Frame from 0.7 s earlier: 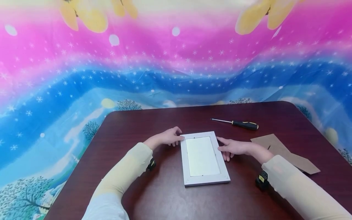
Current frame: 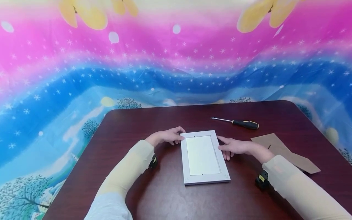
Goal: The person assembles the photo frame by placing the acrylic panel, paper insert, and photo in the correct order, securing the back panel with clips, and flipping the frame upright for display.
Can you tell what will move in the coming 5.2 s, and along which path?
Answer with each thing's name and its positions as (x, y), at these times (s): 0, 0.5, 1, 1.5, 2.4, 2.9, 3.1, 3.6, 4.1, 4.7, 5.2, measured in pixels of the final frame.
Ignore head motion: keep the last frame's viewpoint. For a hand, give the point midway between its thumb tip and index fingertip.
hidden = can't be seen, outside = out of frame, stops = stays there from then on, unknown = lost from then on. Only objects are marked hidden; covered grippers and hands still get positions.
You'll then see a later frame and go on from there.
right hand: (219, 142) (219, 142) (220, 142) (250, 143) (278, 149) (279, 152) (281, 153) (280, 153) (281, 153) (281, 151) (272, 146)

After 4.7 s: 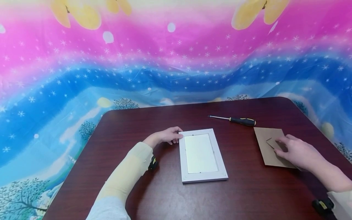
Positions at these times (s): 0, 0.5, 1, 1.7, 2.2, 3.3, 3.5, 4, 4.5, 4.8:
brown back panel with stand: (276, 147) (267, 143) (250, 138) (225, 138) (212, 140) (200, 153) stops
right hand: (278, 147) (269, 142) (251, 138) (227, 137) (215, 140) (203, 153) stops

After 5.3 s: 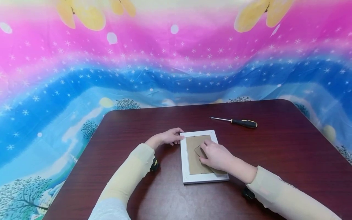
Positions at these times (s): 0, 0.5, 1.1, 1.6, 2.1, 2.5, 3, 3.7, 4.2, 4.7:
right hand: (203, 155) (203, 155) (207, 153) (220, 138) (233, 122) (235, 120) (237, 121) stops

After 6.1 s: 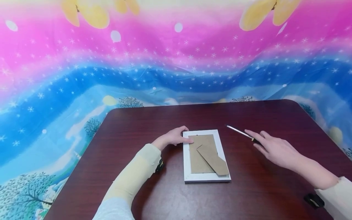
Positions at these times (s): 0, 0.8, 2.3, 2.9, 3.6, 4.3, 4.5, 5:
black-handled screwdriver: (254, 140) (252, 163) (251, 166) (250, 166) (249, 165) (244, 160) (243, 159) (245, 154)
right hand: (252, 140) (248, 163) (244, 165) (243, 165) (242, 165) (242, 162) (243, 162) (240, 156)

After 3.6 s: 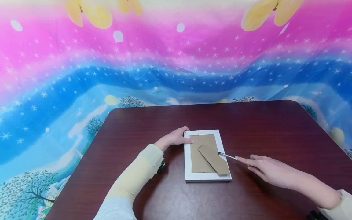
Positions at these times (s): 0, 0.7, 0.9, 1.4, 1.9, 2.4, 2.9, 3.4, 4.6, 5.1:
black-handled screwdriver: (250, 164) (245, 159) (244, 159) (246, 154) (239, 138) (230, 134) (224, 135) (223, 138) stops
right hand: (243, 165) (243, 162) (244, 162) (241, 156) (235, 140) (226, 133) (222, 136) (220, 140) stops

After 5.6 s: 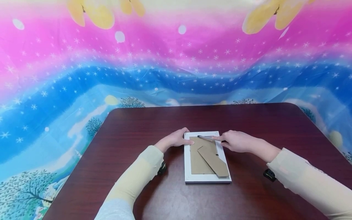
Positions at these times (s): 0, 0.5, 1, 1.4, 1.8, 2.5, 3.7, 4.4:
black-handled screwdriver: (222, 142) (222, 144) (224, 142) (226, 142) (223, 146) (218, 149) stops
right hand: (219, 143) (219, 144) (221, 143) (224, 143) (219, 149) (216, 151) stops

